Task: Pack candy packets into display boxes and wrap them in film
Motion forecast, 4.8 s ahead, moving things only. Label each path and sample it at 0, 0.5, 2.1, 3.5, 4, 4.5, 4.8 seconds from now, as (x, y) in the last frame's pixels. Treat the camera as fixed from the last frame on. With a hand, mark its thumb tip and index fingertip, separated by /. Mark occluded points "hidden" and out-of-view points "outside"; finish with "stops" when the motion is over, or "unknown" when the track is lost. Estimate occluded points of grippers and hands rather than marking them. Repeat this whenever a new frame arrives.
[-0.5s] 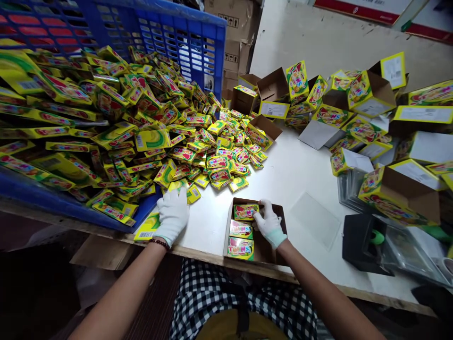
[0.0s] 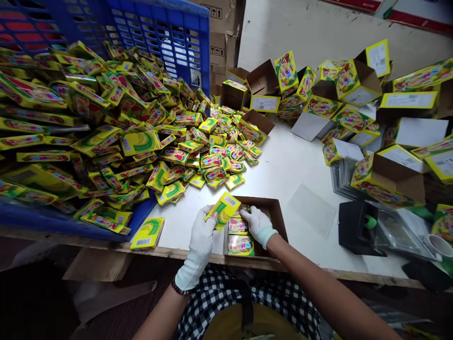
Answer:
yellow candy packet: (224, 209) (259, 223) (269, 249) stops
yellow candy packet: (148, 233) (148, 233) (246, 210) (268, 230) stops
yellow candy packet: hidden hidden hidden (266, 192) (268, 212) stops
left hand: (218, 212)/(218, 208) (249, 232)/(253, 224) (251, 216)/(251, 213) (262, 203)/(257, 198) (272, 252)/(262, 239) (271, 248)/(260, 241) (229, 186)/(228, 182)
right hand: (247, 218)/(241, 211) (260, 211)/(255, 222) (262, 228)/(258, 223) (269, 192)/(267, 186) (274, 215)/(270, 211) (269, 212)/(264, 209) (271, 214)/(262, 206)

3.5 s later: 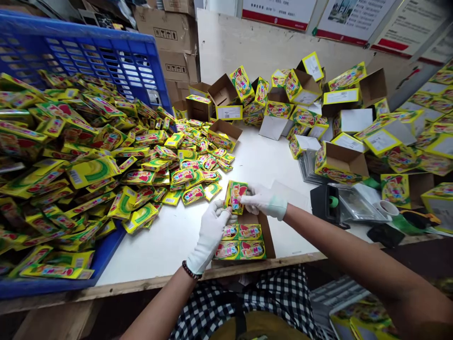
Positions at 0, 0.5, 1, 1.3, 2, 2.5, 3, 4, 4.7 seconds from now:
yellow candy packet: (236, 196) (245, 215) (243, 216) (247, 218) stops
stack of yellow candy packets: hidden hidden (193, 194) (193, 191) (229, 213) (214, 197) (213, 194) (208, 185) (210, 191)
left hand: (232, 208)/(229, 204) (252, 254)/(244, 243) (251, 250)/(242, 245) (203, 198)/(203, 194) (234, 218)/(231, 214) (220, 201)/(218, 196) (203, 189)/(208, 191) (192, 178)/(195, 175) (200, 209)/(186, 195)
right hand: (238, 196)/(238, 190) (251, 217)/(247, 214) (247, 215)/(243, 213) (249, 217)/(241, 210) (250, 221)/(243, 214) (238, 204)/(232, 202) (216, 190)/(215, 190) (208, 187)/(209, 184) (208, 191)/(209, 184)

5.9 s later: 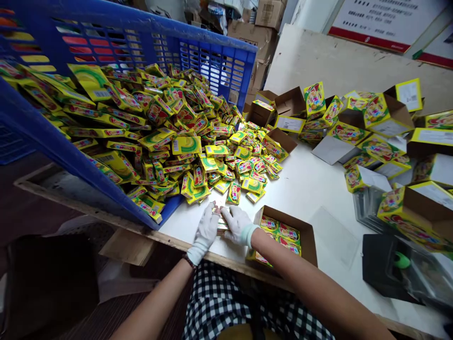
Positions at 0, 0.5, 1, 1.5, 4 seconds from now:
stack of yellow candy packets: (222, 221) (225, 216) (276, 252) (272, 249) (273, 254)
right hand: (224, 233)/(221, 208) (226, 228)/(228, 207) (273, 245)/(271, 254) (271, 239)/(272, 250) (250, 194)/(250, 196)

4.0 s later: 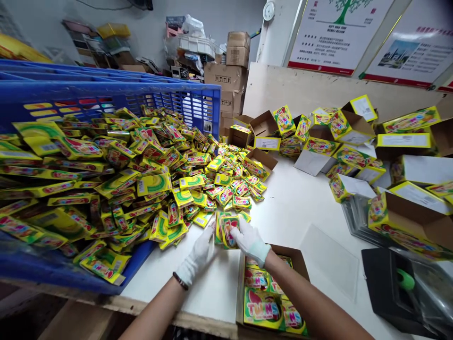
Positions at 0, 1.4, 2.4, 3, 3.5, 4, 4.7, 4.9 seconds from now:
stack of yellow candy packets: (229, 229) (212, 231) (202, 268) (267, 261) (260, 275) (262, 279) stops
left hand: (219, 223)/(224, 219) (204, 227)/(209, 222) (184, 259)/(187, 245) (209, 267)/(216, 251) (244, 273)/(246, 262) (242, 220)/(238, 211) (230, 213)/(239, 213) (236, 220)/(239, 217)
right hand: (231, 230)/(233, 232) (221, 199)/(225, 192) (209, 294)/(202, 239) (267, 264)/(253, 248) (252, 268)/(252, 273) (259, 224)/(255, 227) (243, 208)/(247, 214) (239, 204)/(236, 201)

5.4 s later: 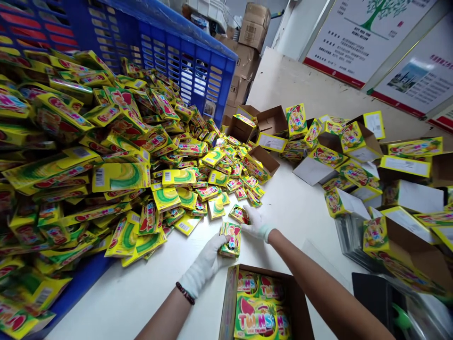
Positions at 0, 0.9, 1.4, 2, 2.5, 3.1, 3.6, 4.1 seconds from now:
stack of yellow candy packets: (230, 239) (226, 227) (239, 228) (247, 232) (264, 229) (293, 280) (265, 284) (257, 279)
left hand: (232, 236)/(233, 237) (226, 228)/(225, 220) (236, 230)/(237, 219) (241, 228)/(237, 214) (236, 226)/(235, 217) (279, 316)/(275, 325) outside outside
right hand: (243, 224)/(244, 211) (258, 207)/(254, 202) (242, 235)/(234, 225) (252, 256)/(255, 213) (270, 230)/(261, 223) (302, 276)/(286, 265) (268, 280)/(258, 271) (253, 289)/(247, 265)

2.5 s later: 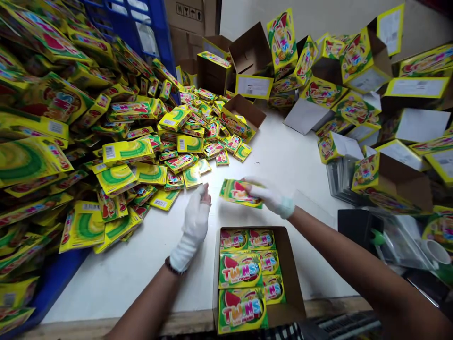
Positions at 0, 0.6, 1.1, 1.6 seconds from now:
stack of yellow candy packets: (241, 193) (267, 240) (243, 244) (238, 239)
left hand: (207, 196)/(209, 186) (245, 281)/(244, 286) (252, 318)/(256, 287) (255, 320)/(259, 291)
right hand: (247, 193)/(240, 186) (275, 236)/(262, 226) (245, 241)/(238, 232) (233, 249)/(228, 228)

